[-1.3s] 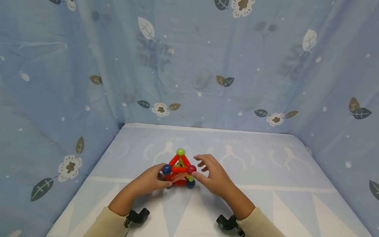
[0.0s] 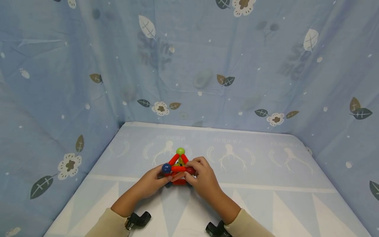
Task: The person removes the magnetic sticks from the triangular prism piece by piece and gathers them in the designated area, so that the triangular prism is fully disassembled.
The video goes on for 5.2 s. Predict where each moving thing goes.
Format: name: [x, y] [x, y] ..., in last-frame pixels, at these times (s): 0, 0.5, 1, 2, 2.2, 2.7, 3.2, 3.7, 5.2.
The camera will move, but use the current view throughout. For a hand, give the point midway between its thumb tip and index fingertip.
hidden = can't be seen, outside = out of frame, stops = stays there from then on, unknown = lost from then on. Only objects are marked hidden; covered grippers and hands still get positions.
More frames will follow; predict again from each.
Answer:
red magnetic ball: [191, 170] [190, 171] [191, 171] [211, 158] [214, 156] [214, 155] [219, 154] stops
right hand: [183, 171] [183, 172] [184, 171] [206, 157] [211, 156] [213, 150] [196, 157] [188, 175] [188, 177]

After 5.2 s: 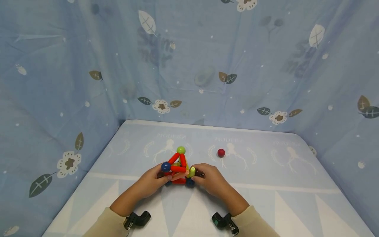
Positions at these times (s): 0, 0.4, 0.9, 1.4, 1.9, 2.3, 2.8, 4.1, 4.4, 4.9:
short lime green magnetic stick: [192, 172] [193, 172] [210, 163] [231, 153] [242, 154] [241, 154] [239, 155] hidden [239, 155] [239, 155]
right hand: [188, 176] [192, 174] [209, 165] [231, 155] [241, 154] [241, 155] [240, 155] [217, 149] [198, 160] [183, 174]

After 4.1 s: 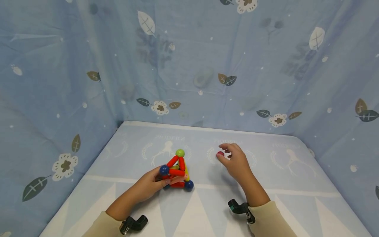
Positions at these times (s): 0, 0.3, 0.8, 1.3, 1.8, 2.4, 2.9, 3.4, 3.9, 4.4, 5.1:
long peach magnetic stick: [178, 179] [178, 179] [178, 179] [179, 179] [179, 180] [182, 179] [191, 175] [211, 164] [239, 155] [253, 159] [264, 162]
right hand: [216, 151] [197, 162] [182, 177] [183, 179] [183, 179] [187, 178] [196, 172] [217, 163] [244, 154] [259, 158] [272, 161]

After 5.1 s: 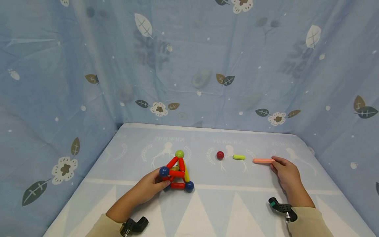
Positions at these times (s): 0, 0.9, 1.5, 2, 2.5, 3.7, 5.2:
right hand: [271, 160] [272, 161] [274, 161] [248, 155] [216, 165] [179, 176] [177, 180]

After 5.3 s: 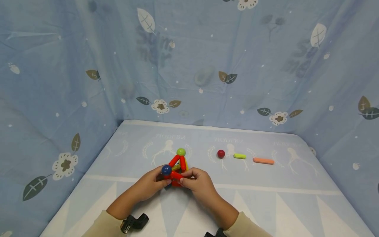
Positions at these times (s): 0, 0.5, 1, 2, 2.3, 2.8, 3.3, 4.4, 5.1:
short red magnetic stick: [178, 176] [178, 177] [195, 169] [233, 161] [237, 160] [241, 161] stops
right hand: [178, 179] [180, 178] [197, 170] [235, 161] [240, 161] [244, 160] [245, 160] [217, 161] [182, 166]

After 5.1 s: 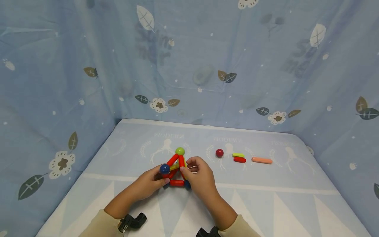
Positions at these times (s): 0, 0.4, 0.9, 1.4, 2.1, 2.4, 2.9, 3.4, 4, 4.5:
short red magnetic stick: [181, 162] [181, 162] [182, 163] [185, 162] [202, 161] [214, 161] [227, 164] [235, 163] [240, 163] [240, 163]
right hand: [181, 165] [178, 166] [181, 168] [186, 165] [203, 162] [217, 162] [230, 164] [237, 163] [245, 163] [245, 163]

